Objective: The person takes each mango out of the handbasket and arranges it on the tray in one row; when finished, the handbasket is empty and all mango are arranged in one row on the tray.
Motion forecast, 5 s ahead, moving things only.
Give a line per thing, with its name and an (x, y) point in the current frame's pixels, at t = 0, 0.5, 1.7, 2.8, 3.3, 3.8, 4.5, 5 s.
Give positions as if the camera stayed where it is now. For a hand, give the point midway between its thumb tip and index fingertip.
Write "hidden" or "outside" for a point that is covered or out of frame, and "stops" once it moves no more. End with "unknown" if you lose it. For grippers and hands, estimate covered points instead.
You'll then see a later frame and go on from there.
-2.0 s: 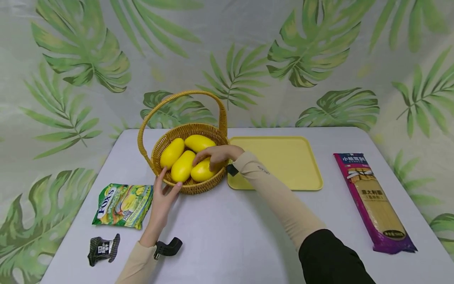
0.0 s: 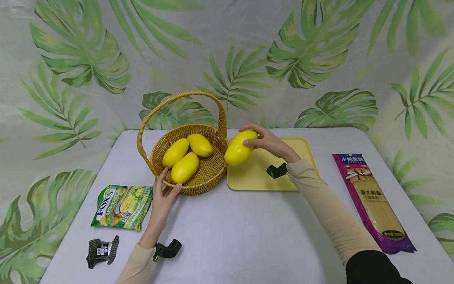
yellow mango: (240, 148) (248, 158) (242, 162) (237, 159) stops
right hand: (244, 137) (251, 144) (243, 146) (206, 133) (197, 134) (195, 146) (198, 139) (200, 136)

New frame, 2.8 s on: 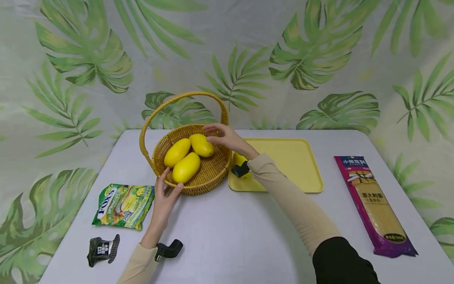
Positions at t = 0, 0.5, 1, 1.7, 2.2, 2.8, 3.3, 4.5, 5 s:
yellow mango: (201, 145) (202, 145) (201, 146) (202, 144) (202, 140) (220, 147) (256, 149) (266, 162) (265, 163)
right hand: (209, 133) (199, 134) (196, 146) (199, 139) (202, 136) (222, 142) (258, 144) (268, 154) (268, 154)

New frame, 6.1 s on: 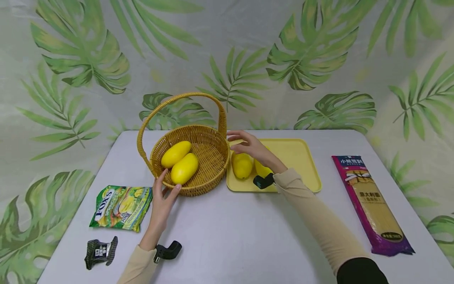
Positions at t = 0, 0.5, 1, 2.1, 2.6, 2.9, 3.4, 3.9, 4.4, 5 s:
yellow mango: (184, 169) (184, 169) (183, 169) (191, 165) (200, 153) (212, 147) (244, 142) (278, 142) (288, 157) (285, 161)
right hand: (232, 140) (197, 152) (187, 159) (191, 155) (199, 145) (213, 140) (243, 135) (280, 133) (292, 147) (291, 152)

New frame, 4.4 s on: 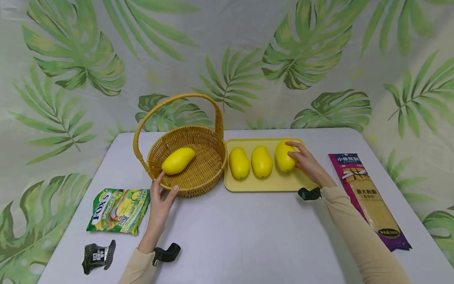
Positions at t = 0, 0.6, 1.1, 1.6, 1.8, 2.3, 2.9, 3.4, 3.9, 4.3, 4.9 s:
yellow mango: (178, 161) (178, 161) (178, 161) (178, 161) (178, 161) (178, 161) (178, 161) (177, 160) (176, 161) (177, 162) (185, 154)
right hand: (289, 147) (288, 152) (290, 153) (290, 153) (293, 148) (254, 139) (195, 139) (187, 145) (184, 151) (183, 152) (188, 144)

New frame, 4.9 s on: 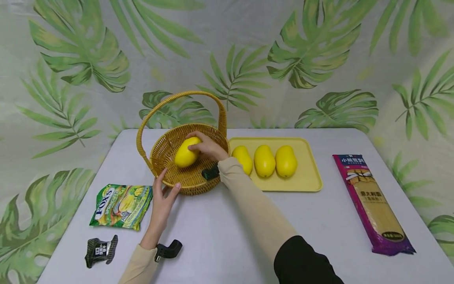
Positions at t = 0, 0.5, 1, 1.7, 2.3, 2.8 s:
yellow mango: (188, 152) (198, 150) (222, 148) (277, 145) (310, 151) (308, 160)
right hand: (191, 142) (199, 138) (222, 138) (279, 134) (313, 139) (308, 148)

